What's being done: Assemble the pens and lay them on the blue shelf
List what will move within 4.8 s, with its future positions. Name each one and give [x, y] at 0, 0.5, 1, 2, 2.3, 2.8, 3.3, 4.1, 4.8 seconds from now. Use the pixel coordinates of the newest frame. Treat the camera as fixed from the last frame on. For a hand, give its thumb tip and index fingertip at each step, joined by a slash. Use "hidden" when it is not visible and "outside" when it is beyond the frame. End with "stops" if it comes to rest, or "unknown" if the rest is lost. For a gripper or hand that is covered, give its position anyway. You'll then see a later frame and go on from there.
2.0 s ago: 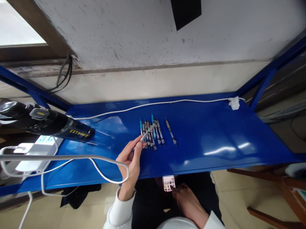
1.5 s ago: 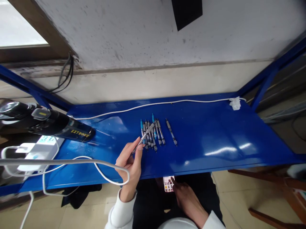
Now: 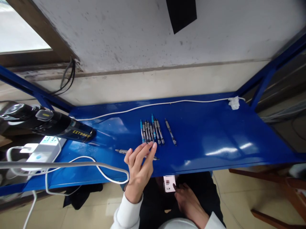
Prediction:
grey gel pen: [137, 155] [145, 151] [141, 150] [140, 141] [140, 146] [179, 172] [167, 165] [167, 155] [167, 156]
left hand: [145, 154]/[156, 144] [148, 155]/[160, 147] [147, 155]/[159, 148] [143, 153]/[150, 141] [149, 155]/[155, 150] [185, 181]/[189, 177] [163, 158]/[167, 158] [167, 152]/[162, 154] [169, 154]/[163, 156]
right hand: [178, 199]/[174, 199] [180, 195]/[173, 192] [179, 195]/[172, 194] [179, 194]/[169, 192] [178, 191]/[168, 186] [188, 177]/[171, 178] [175, 167]/[177, 185] [175, 159]/[175, 159] [174, 160]/[168, 154]

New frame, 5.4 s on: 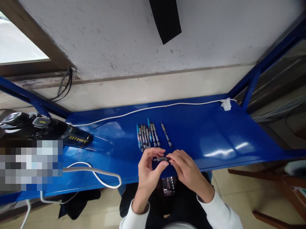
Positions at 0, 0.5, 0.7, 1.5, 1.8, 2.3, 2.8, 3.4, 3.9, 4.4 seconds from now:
grey gel pen: [164, 159] [161, 156] [157, 155] [153, 154] [151, 154] [163, 155] [157, 153] [149, 151] [156, 153] [164, 157]
left hand: [166, 159]/[161, 152] [159, 155]/[157, 155] [148, 153]/[148, 150] [145, 154]/[146, 147] [142, 153]/[144, 146] [165, 158]/[162, 150] [156, 154]/[150, 151] [145, 150]/[140, 146] [154, 154]/[148, 148] [165, 158]/[164, 152]
right hand: [171, 160]/[164, 157] [168, 162]/[164, 154] [171, 158]/[165, 155] [171, 158]/[166, 155] [171, 158]/[166, 156] [171, 158]/[166, 157] [168, 160]/[169, 155] [178, 157]/[180, 155] [173, 157]/[170, 156] [170, 160]/[167, 158]

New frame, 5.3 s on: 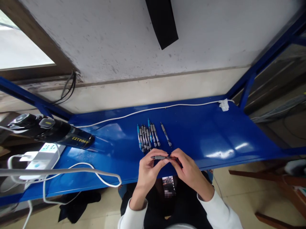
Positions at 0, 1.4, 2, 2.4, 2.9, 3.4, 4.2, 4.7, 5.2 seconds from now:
grey gel pen: [164, 158] [163, 159] [174, 180] [165, 157] [166, 156] [156, 157] [188, 159] [195, 138] [198, 131]
left hand: [168, 159]/[168, 157] [167, 161]/[166, 157] [179, 183]/[185, 187] [167, 158]/[168, 153] [166, 159]/[169, 155] [153, 153]/[162, 154] [180, 165]/[185, 158] [171, 190]/[168, 182] [165, 181]/[164, 176]
right hand: [170, 160]/[168, 157] [171, 160]/[167, 162] [178, 179]/[174, 190] [175, 194]/[171, 191] [177, 196]/[171, 191] [169, 191]/[166, 192] [206, 155]/[200, 153] [211, 127]/[213, 138] [217, 119]/[213, 130]

